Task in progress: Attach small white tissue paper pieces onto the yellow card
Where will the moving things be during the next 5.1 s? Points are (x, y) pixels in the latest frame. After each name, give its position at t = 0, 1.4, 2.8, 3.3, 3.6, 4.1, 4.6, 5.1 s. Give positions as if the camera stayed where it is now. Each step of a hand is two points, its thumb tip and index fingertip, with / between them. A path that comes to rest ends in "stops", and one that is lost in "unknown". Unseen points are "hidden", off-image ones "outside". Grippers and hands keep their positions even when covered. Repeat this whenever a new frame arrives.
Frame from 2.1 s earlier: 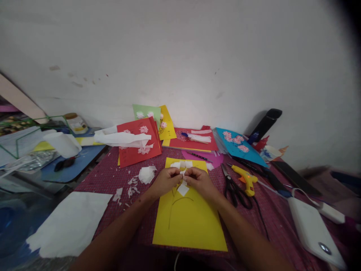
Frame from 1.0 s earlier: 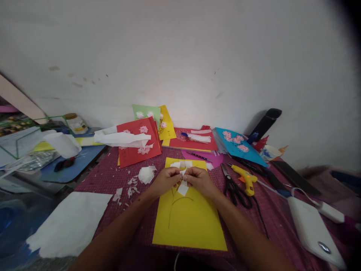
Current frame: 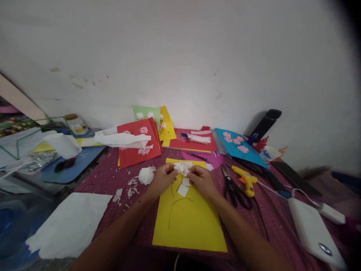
left hand: (178, 171)/(177, 170) (180, 174)/(181, 167) (182, 179)/(184, 175) (183, 175)/(184, 167) (183, 174)/(184, 173) (182, 173)/(181, 176) (180, 170)/(180, 177) (184, 178)/(183, 181)
right hand: (189, 174)/(191, 177) (188, 171)/(187, 170) (163, 163)/(159, 160) (189, 169)/(188, 174) (189, 172)/(191, 177) (188, 172)/(189, 178) stops

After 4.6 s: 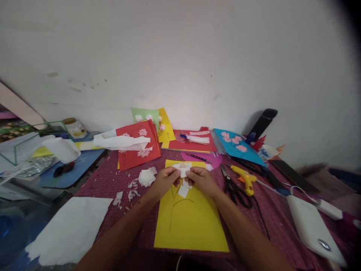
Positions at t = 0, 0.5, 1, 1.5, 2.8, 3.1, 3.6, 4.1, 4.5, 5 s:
left hand: (180, 171)/(180, 178) (184, 179)/(183, 182) (184, 179)/(182, 180) (182, 175)/(181, 180) (182, 176)/(181, 179) (181, 174)/(179, 177) (180, 172)/(179, 177) (180, 171)/(181, 177) (181, 173)/(180, 178) (182, 175)/(180, 178)

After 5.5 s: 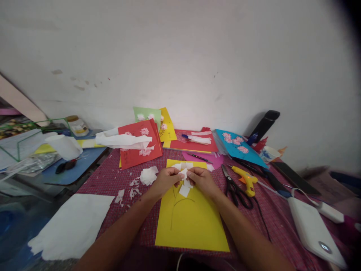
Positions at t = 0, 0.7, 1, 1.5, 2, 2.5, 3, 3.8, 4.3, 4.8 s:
small white tissue paper piece: (183, 173) (184, 169) (155, 170) hidden hidden hidden hidden hidden hidden hidden
small white tissue paper square: (187, 184) (187, 184) (187, 184) (187, 184) (187, 184) (187, 183) (186, 181) (187, 183) (192, 174) (182, 166)
left hand: (184, 175)/(182, 179) (194, 202)/(197, 189) (193, 202)/(193, 187) (173, 174)/(182, 169) (175, 172)/(181, 170) (178, 176)/(183, 174) (183, 182)/(188, 171) (181, 179)/(187, 177) (178, 182)/(186, 182) (180, 171)/(180, 166)
right hand: (189, 172)/(188, 178) (190, 167)/(190, 172) (160, 168)/(160, 171) (191, 168)/(189, 171) (194, 185)/(192, 187) (194, 184)/(192, 187) (192, 182)/(194, 187) (194, 189)/(191, 189) (195, 177)/(196, 183) (185, 171)/(185, 175)

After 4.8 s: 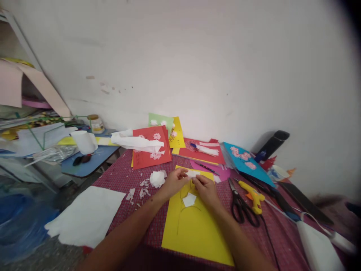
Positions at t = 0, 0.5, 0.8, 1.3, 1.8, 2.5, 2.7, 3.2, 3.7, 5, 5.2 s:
small white tissue paper square: (191, 174) (192, 183) (196, 176) (193, 178) stops
left hand: (189, 179)/(189, 174) (193, 183)/(191, 183) (193, 183)/(191, 184) (192, 182)/(194, 182) (191, 181)/(193, 184) (191, 182)/(191, 187) (191, 183)/(193, 186) (191, 182)/(194, 186) (190, 182)/(195, 181) (190, 184)/(192, 188) (190, 184)/(192, 188)

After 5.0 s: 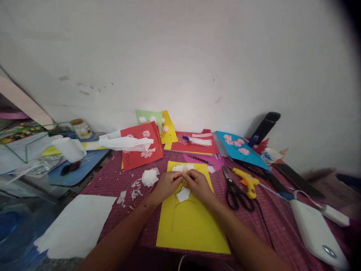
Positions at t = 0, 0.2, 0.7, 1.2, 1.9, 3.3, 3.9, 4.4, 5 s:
small white tissue paper square: (184, 172) (184, 172) (184, 173) (184, 173) (184, 172) (184, 173) (183, 171) (184, 174) (166, 163)
left hand: (182, 178)/(185, 182) (182, 178)/(185, 182) (182, 178)/(185, 182) (182, 179)/(186, 179) (181, 177)/(184, 182) (183, 178)/(184, 183) (181, 172)/(181, 179) (183, 176)/(185, 176) (166, 162)/(165, 167)

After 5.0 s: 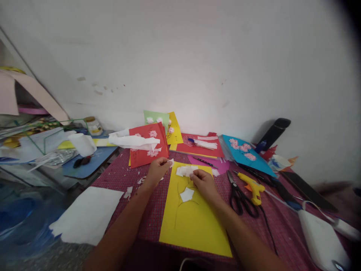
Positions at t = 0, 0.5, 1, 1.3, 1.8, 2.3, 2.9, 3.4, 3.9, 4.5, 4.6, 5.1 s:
small white tissue paper square: (171, 163) (159, 170) (157, 172) (145, 166) (144, 169) (151, 174) (155, 180) (162, 179) (166, 178) hidden hidden hidden
left hand: (172, 162)/(170, 166) (160, 170)/(159, 174) (157, 173)/(156, 176) (144, 168)/(146, 170) (143, 169)/(146, 172) (152, 174)/(152, 178) (156, 180)/(155, 184) (152, 174)/(154, 178) (155, 171)/(154, 173) (153, 174)/(156, 172) (160, 175)/(163, 173) (184, 172)/(186, 171)
right hand: (191, 175)/(193, 180) (191, 176)/(192, 181) (191, 176)/(192, 181) (185, 174)/(187, 179) (162, 180)/(162, 179) (155, 176)/(157, 176) (162, 181)/(160, 181) (166, 177)/(165, 178) (169, 175)/(170, 178) (186, 178)/(183, 179) (191, 184)/(189, 184) (192, 193)/(190, 193)

